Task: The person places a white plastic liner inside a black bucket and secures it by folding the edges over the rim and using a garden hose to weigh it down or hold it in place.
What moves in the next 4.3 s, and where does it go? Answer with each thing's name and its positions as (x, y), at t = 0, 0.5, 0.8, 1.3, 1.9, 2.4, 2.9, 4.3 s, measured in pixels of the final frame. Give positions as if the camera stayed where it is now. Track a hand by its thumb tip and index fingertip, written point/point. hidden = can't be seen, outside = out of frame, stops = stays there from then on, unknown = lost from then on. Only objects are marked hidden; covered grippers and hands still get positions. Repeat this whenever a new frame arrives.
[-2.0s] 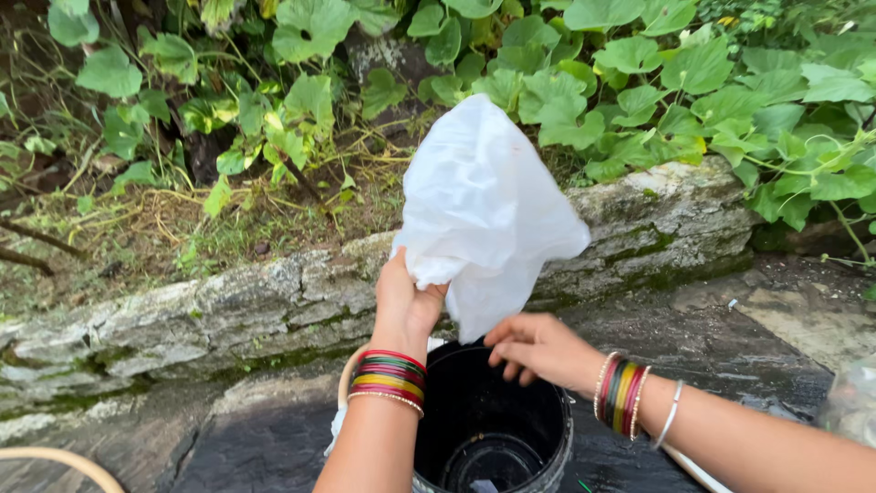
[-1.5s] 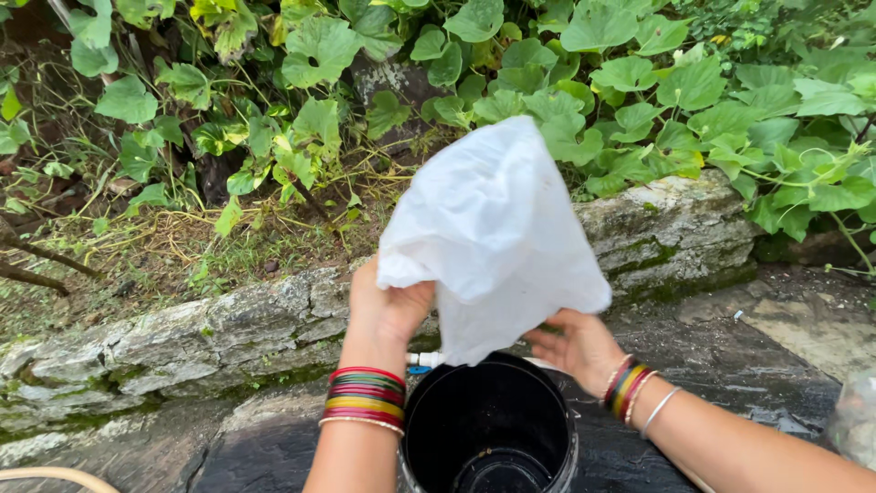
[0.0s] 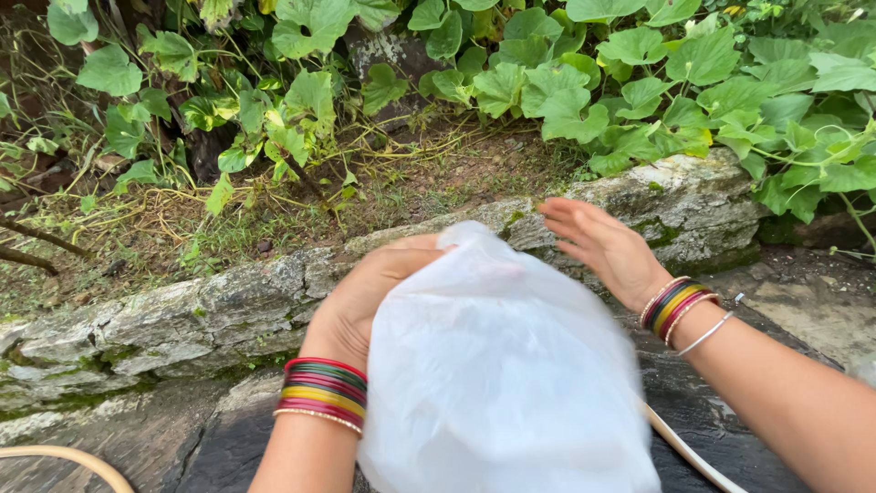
white plastic liner bag: (504, 377) (528, 388) (548, 443) (555, 432) (509, 393) (509, 390) (505, 398) (512, 407)
left hand: (445, 248)/(465, 245) (442, 277)/(455, 286) (435, 397)/(458, 399) (454, 400)/(457, 414) (429, 332)/(419, 340) (428, 325)/(416, 335) (422, 336)/(406, 358) (404, 348)/(402, 365)
right hand: (576, 208)/(549, 199) (550, 268)/(532, 255) (578, 361)/(552, 376) (551, 364)/(558, 380) (509, 310)/(519, 312) (502, 312)/(507, 312) (496, 319)/(500, 317) (577, 353)/(562, 365)

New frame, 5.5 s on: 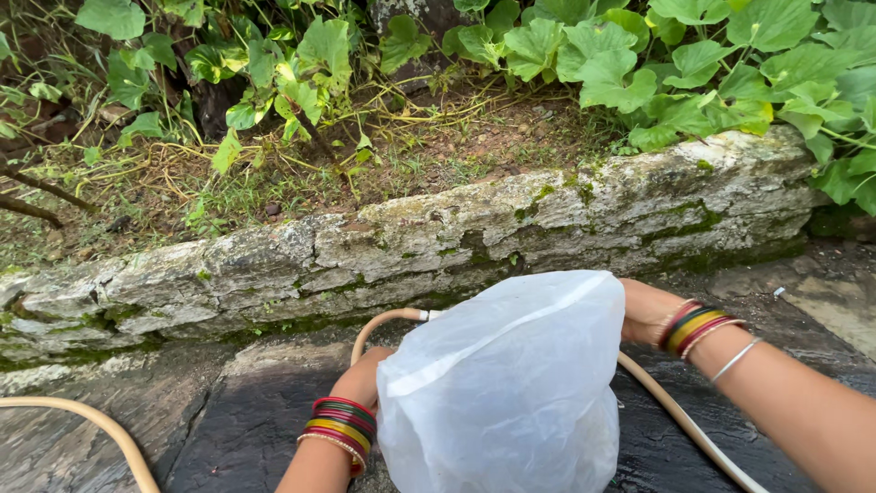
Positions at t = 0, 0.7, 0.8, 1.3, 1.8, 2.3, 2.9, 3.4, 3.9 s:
white plastic liner bag: (504, 390) (500, 394) (498, 393) (485, 393) (511, 385) (536, 382) (539, 381) (533, 389) (527, 397)
left hand: (411, 355)/(417, 371) (418, 343)/(430, 340) (426, 345)/(433, 337) (426, 345)/(436, 343) (421, 341)/(435, 331) (463, 332)/(471, 324) (467, 324)/(469, 324) (460, 343)/(462, 357) (444, 356)/(445, 356)
right hand: (573, 290)/(565, 303) (582, 346)/(582, 333) (575, 339)/(581, 334) (545, 338)/(540, 359) (576, 311)/(588, 324) (588, 323)/(596, 331) (565, 322)/(560, 301) (562, 315)/(555, 325) (565, 334)/(565, 339)

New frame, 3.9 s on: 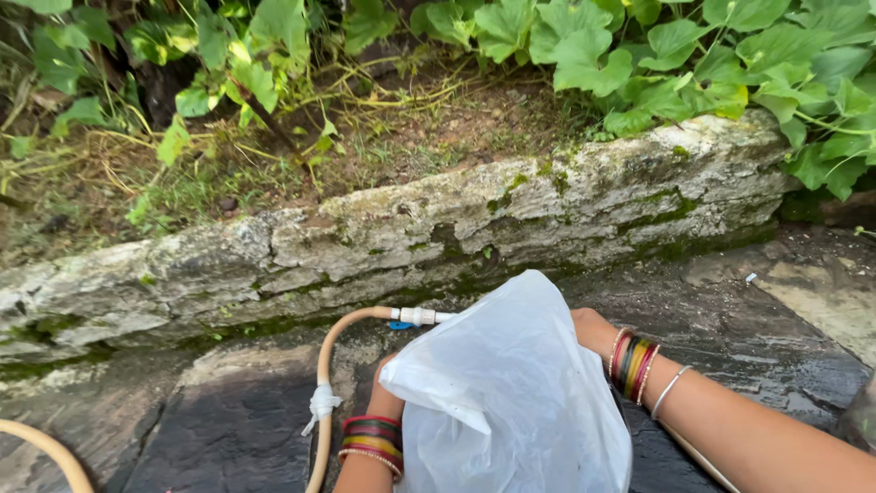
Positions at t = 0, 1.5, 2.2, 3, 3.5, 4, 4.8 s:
white plastic liner bag: (509, 394) (520, 449) (509, 408) (514, 427) (517, 430) (523, 434) (470, 395)
left hand: (422, 354)/(424, 354) (471, 344)/(472, 328) (493, 470)/(492, 429) (488, 386)/(486, 382) (448, 333)/(444, 339) (447, 338)/(449, 345) (383, 393)/(379, 417)
right hand: (547, 328)/(547, 332) (577, 341)/(565, 324) (552, 482)/(527, 441) (510, 440)/(517, 436) (511, 343)/(508, 304) (524, 335)/(515, 314) (548, 348)/(564, 342)

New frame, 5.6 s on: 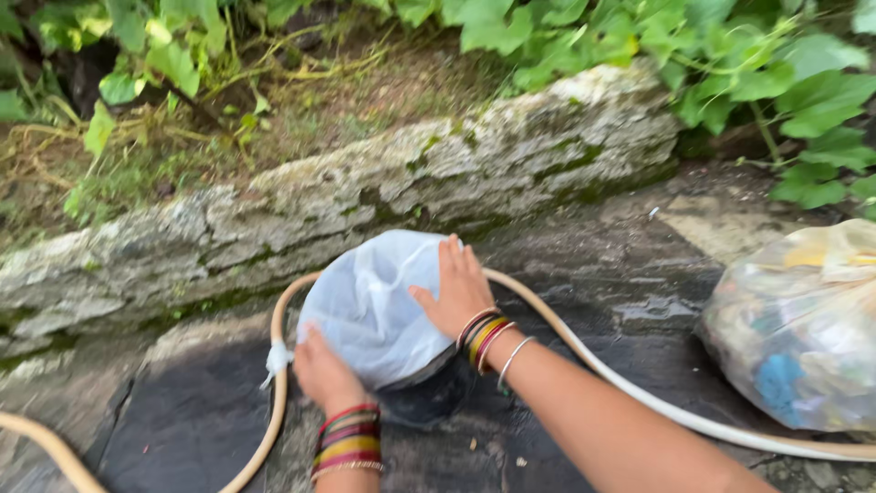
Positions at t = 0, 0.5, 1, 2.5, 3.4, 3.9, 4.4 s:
white plastic liner bag: (381, 307) (388, 297) (395, 293) (404, 294) (404, 298) (413, 314) (429, 320)
left hand: (309, 329)/(319, 332) (316, 316)/(325, 311) (340, 313)/(326, 307) (341, 312)/(323, 303) (348, 322)/(317, 298) (363, 277)/(337, 245) (382, 257)/(368, 256)
right hand: (413, 290)/(448, 240) (421, 278)/(444, 242) (424, 363)/(426, 336) (429, 378)/(447, 361) (472, 283)/(472, 241) (416, 259)/(421, 217) (395, 247)/(402, 234)

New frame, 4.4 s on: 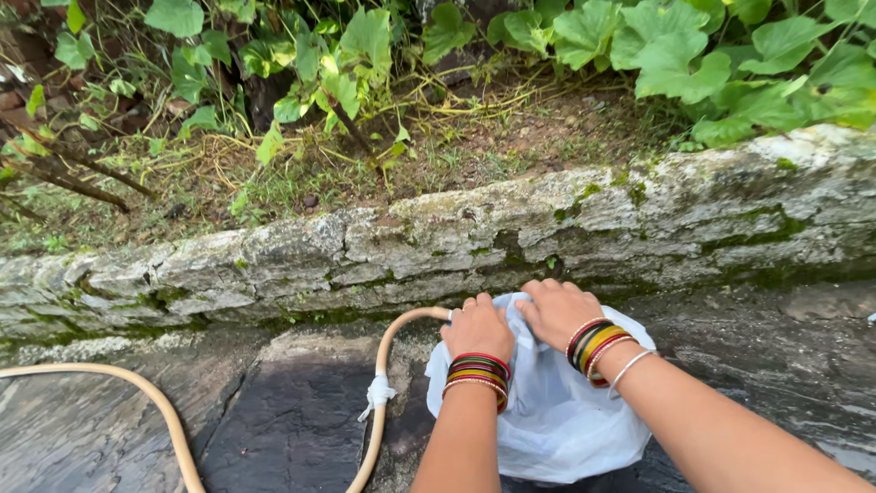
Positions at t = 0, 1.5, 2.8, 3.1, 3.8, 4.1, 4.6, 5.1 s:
white plastic liner bag: (545, 397) (602, 406) (577, 348) (580, 348) (573, 360) (576, 356) (547, 367) (533, 349)
black bucket: (554, 486) outside (569, 457) (571, 459) (590, 481) (605, 467) (591, 468) (578, 459)
left hand: (503, 312)/(485, 306) (512, 319)/(509, 328) (495, 362)/(501, 367) (492, 358)/(491, 365) (498, 310)/(482, 311) (534, 331)/(481, 333) (500, 320)/(461, 310) (590, 361)/(566, 344)
right hand: (520, 305)/(528, 291) (641, 335)/(637, 330) (661, 328)/(650, 339) (669, 328)/(655, 341) (612, 380)/(627, 415) (657, 332)/(697, 314) (601, 379)/(610, 370) (622, 330)/(646, 316)

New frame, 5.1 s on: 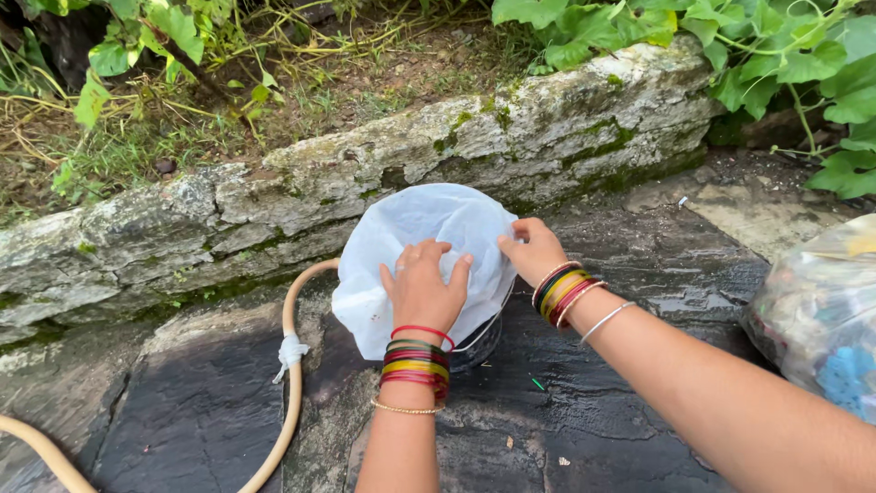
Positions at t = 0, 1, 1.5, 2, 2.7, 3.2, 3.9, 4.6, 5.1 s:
white plastic liner bag: (422, 267) (402, 270) (405, 275) (411, 278) (414, 275) (422, 275) (418, 310) (425, 315) (420, 307)
black bucket: (468, 345) (456, 365) stops
left hand: (468, 262)/(447, 252) (469, 271)/(457, 265) (390, 245)/(373, 230) (377, 278)/(347, 260) (386, 278)/(342, 267) (381, 304)/(352, 273) (342, 276)/(339, 273) (348, 276)/(345, 262) (338, 273)/(334, 263)
right hand: (497, 236)/(516, 221) (468, 249)/(493, 219) (403, 295)/(396, 246) (399, 291)/(404, 249) (406, 267)/(418, 255) (426, 338)/(422, 308) (340, 271)/(335, 260) (399, 238)/(398, 220) (445, 244)/(446, 212)

